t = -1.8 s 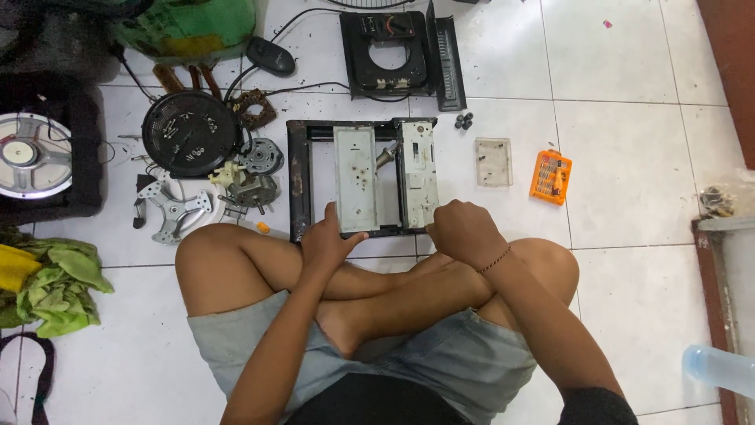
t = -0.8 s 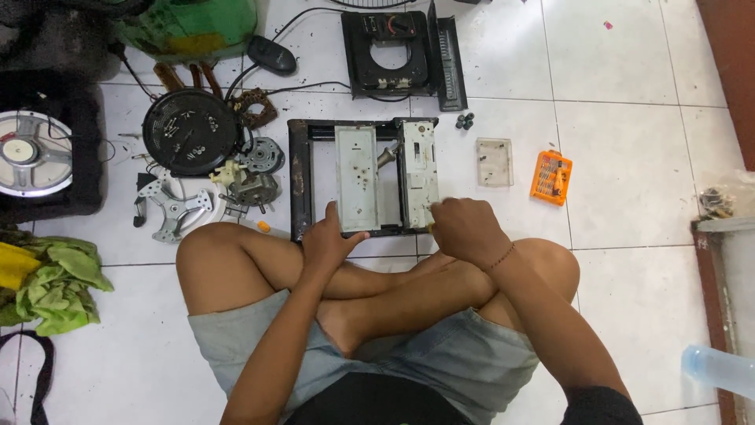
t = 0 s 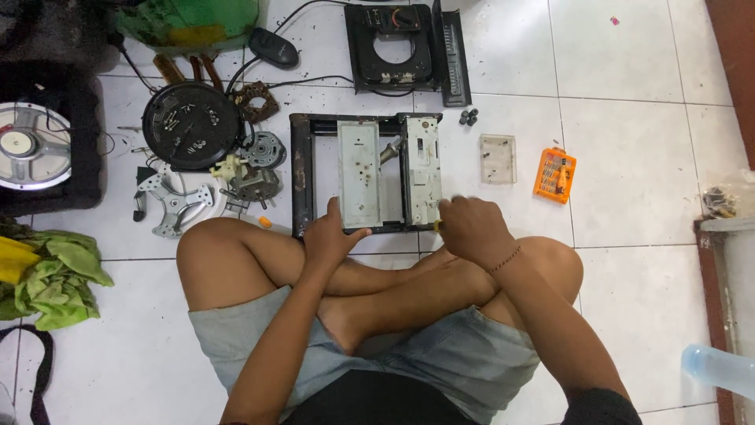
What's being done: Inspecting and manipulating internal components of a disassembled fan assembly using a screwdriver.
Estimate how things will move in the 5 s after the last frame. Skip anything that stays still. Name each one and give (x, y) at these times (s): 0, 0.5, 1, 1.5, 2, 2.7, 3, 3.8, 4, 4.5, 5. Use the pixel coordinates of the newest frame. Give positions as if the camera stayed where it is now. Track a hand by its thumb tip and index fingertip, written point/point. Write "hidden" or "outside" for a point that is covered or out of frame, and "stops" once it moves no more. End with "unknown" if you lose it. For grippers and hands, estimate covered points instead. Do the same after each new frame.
yellow and black screwdriver: (439, 226) (443, 224) (449, 226) (399, 248) (351, 253) stops
left hand: (369, 228)/(335, 198) (369, 228)/(334, 197) (369, 227)/(337, 198) (401, 245)/(401, 255) (355, 222)/(361, 236) stops
right hand: (446, 223)/(451, 214) (440, 223)/(461, 228) (455, 230)/(465, 227) (388, 264)/(407, 251) (421, 227)/(433, 239) (422, 231)/(426, 237) (433, 215)/(438, 215) (505, 176)/(500, 174) (504, 181)/(498, 177) (500, 185)/(493, 182) (499, 180)/(491, 175)

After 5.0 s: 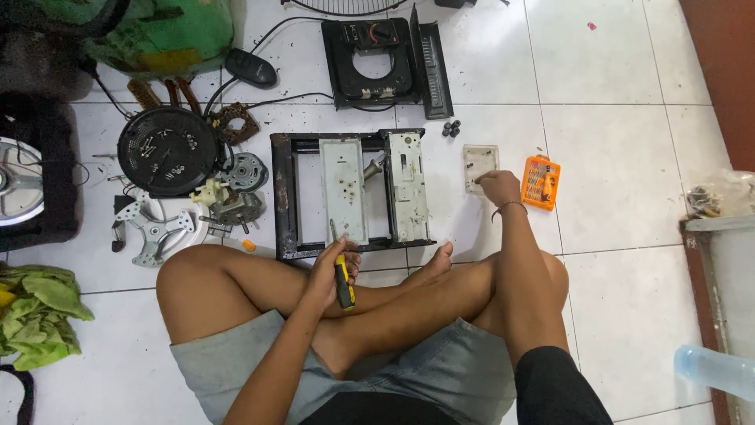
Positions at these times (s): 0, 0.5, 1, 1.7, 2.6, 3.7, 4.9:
yellow and black screwdriver: (342, 267) (344, 262) (382, 237) (462, 251) (464, 251) (444, 242) (446, 235)
left hand: (341, 237)/(353, 245) (339, 239)/(347, 245) (339, 238)/(352, 235) (353, 253)/(323, 213) (354, 247)/(317, 217) stops
right hand: (485, 185)/(477, 180) (380, 260)/(379, 265) (395, 256)/(395, 243) (474, 261)/(470, 249) (473, 257)/(471, 249) (449, 239)/(467, 247) (448, 243)/(457, 216)

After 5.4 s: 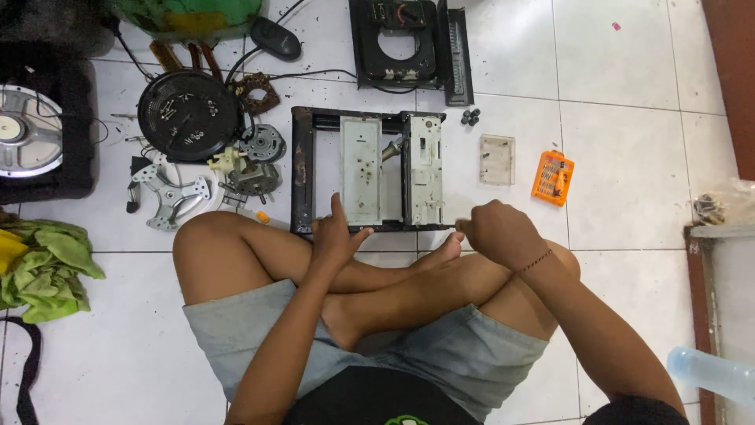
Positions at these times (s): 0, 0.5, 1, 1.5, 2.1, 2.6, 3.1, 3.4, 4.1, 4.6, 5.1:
yellow and black screwdriver: (460, 224) (463, 227) (465, 224) (467, 226) (466, 224) (484, 227) (440, 221) (438, 218) (495, 175) (502, 166) (475, 186)
right hand: (466, 227)/(481, 229) (472, 233)/(472, 219) (462, 228)/(481, 223) (474, 233)/(471, 215) (473, 232)/(475, 213) (504, 236)/(498, 217) (442, 233)/(449, 230) (441, 230)/(450, 225) (492, 185)/(497, 179) (497, 177)/(501, 176) (468, 195)/(475, 204)

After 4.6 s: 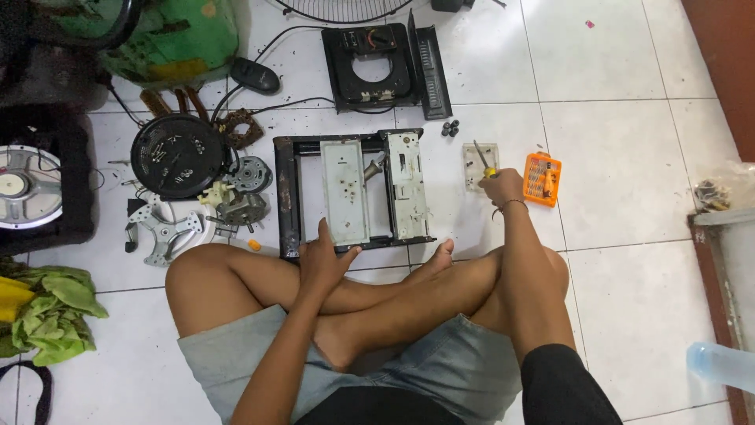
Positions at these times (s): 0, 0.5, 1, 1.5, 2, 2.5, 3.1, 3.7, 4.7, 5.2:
black and grey metal appliance frame: (350, 192) (359, 190) (364, 188) (372, 196) (374, 196) (373, 188) (366, 183) (367, 187) stops
yellow and black screwdriver: (490, 172) (458, 196) (464, 189) (450, 194) (449, 185) (459, 179) (449, 186) (440, 192) (431, 218) (418, 222)
left hand: (359, 246)/(325, 220) (369, 244)/(332, 220) (392, 239)/(349, 220) (335, 225)/(314, 198) (355, 250)/(325, 232) (380, 275)/(348, 253) (364, 244)/(353, 221) (334, 252)/(336, 239) (320, 237)/(302, 216) (342, 253)/(303, 214)
right hand: (486, 183)/(490, 182) (451, 207)/(460, 215) (453, 195)/(459, 196) (440, 205)/(452, 212) (441, 195)/(446, 195) (452, 185)/(457, 188) (425, 198)/(449, 199) (423, 210)/(445, 202) (443, 208)/(456, 194) (423, 213)/(441, 191)

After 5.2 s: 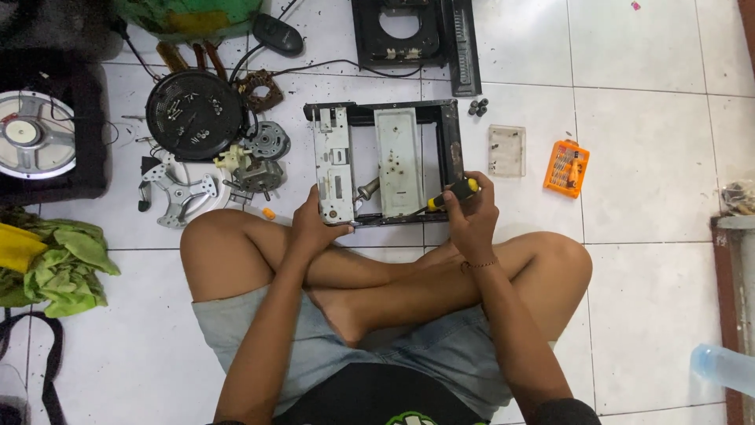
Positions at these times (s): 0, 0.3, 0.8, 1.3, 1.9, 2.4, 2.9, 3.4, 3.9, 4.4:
yellow and black screwdriver: (439, 202) (436, 203) (432, 207) (424, 213) (428, 214) (447, 205) (437, 201) (430, 203) (429, 207) (413, 221)
left hand: (357, 228)/(320, 185) (357, 231)/(317, 187) (352, 233)/(315, 187) (322, 205)/(319, 189) (330, 205)/(316, 192) (339, 213)/(317, 188) (341, 217)/(318, 189) stops
right hand: (445, 193)/(467, 172) (441, 192)/(461, 172) (424, 208)/(449, 185) (427, 202)/(443, 209) (433, 210)/(442, 203) (460, 195)/(484, 168) (444, 190)/(466, 167) (427, 205)/(446, 180) (422, 215)/(432, 197) (408, 228)/(425, 225)

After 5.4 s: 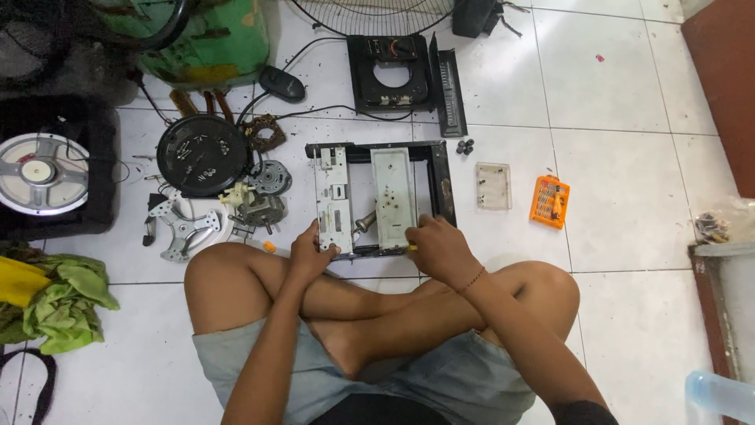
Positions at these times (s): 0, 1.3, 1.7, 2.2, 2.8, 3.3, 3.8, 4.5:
yellow and black screwdriver: (412, 248) (413, 248) (414, 244) (415, 248) (418, 241) (418, 235) (427, 242) (454, 238)
left hand: (340, 249)/(317, 222) (341, 248)/(318, 221) (338, 247)/(315, 221) (338, 246)/(315, 220) (340, 243)/(316, 217) (369, 240)/(367, 228) (401, 254)/(402, 254) (400, 252)/(399, 252)
right hand: (413, 252)/(413, 244) (421, 241)/(431, 243) (423, 244)/(431, 248) (425, 239)/(435, 249) (423, 236)/(436, 250) (423, 245)/(421, 210) (431, 232)/(441, 216) (470, 211)/(486, 193)

